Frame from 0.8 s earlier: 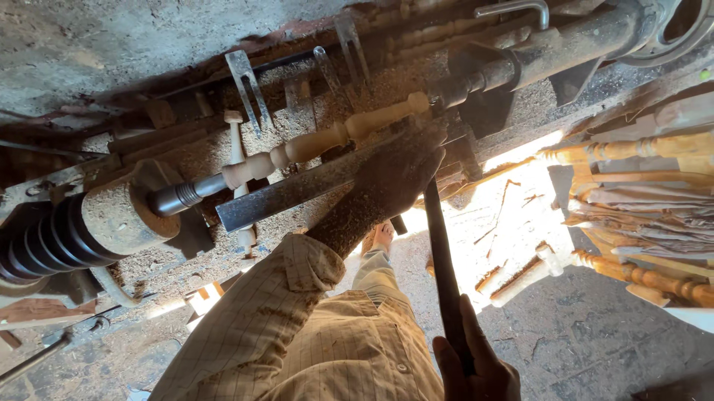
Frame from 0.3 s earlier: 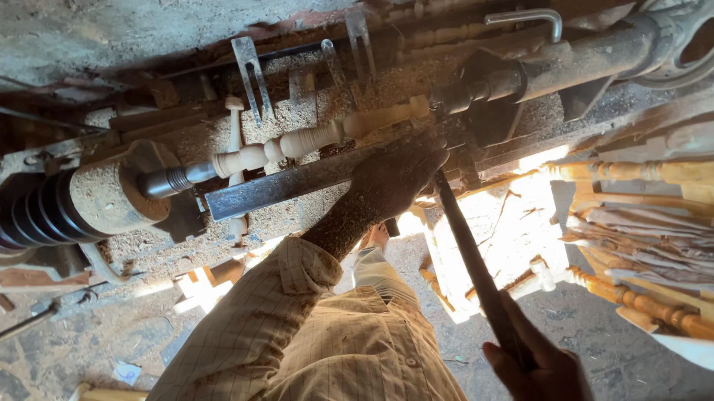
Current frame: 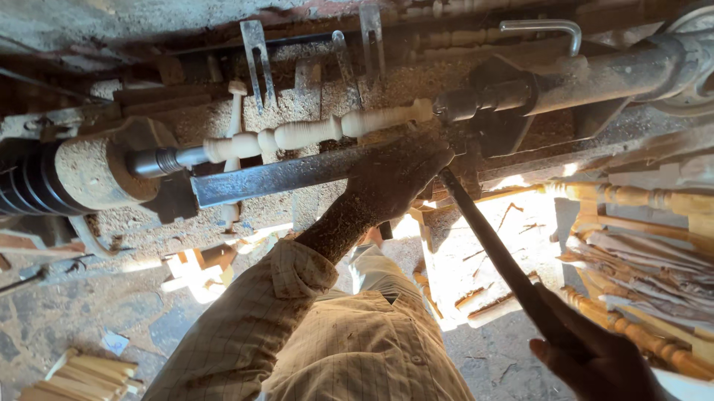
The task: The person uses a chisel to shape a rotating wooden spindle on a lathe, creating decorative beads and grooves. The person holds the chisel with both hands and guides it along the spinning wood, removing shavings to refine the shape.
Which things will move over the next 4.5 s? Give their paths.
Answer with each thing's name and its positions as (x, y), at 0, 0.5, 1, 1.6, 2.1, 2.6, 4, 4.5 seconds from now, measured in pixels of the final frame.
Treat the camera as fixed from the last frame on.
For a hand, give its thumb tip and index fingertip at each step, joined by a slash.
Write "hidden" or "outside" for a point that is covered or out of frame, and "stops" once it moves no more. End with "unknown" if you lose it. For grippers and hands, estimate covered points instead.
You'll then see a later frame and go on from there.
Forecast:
long dark turning chisel: (499, 254) (520, 208) (501, 233) (435, 274) (472, 232) (467, 228) (440, 261) (464, 230)
left hand: (424, 169)/(448, 153) (419, 156)/(433, 143) (420, 160)/(428, 148) (419, 177)/(421, 171) (394, 174)/(399, 156) (394, 176)/(396, 151) (383, 182)/(392, 167) (394, 177)/(396, 158)
right hand: (535, 346)/(542, 291) (578, 267)/(569, 222) (549, 309)/(551, 260) (442, 369)/(466, 322) (502, 309)/(499, 265) (498, 301)/(494, 255) (476, 351)/(482, 302) (504, 315)/(503, 268)

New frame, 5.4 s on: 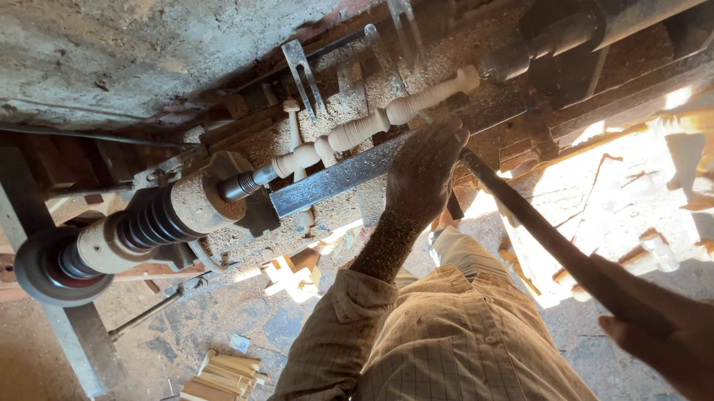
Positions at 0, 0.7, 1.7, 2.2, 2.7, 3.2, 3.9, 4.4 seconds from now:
long dark turning chisel: (543, 232) (554, 215) (481, 254) (542, 208) (569, 178) (539, 223) (484, 250) hidden
left hand: (458, 153)/(465, 134) (455, 147)/(469, 124) (450, 146)/(467, 138) (456, 145)/(467, 126) (464, 130)/(479, 111) (470, 130)/(491, 113) (366, 269)/(355, 244) (344, 325)/(332, 314)
right hand: (601, 318)/(598, 260) (623, 306)/(625, 253) (484, 348)/(515, 300) (589, 295)/(594, 246) (624, 251)/(617, 204) (571, 324)/(586, 266) (523, 319)/(528, 290) (416, 193)/(415, 175)

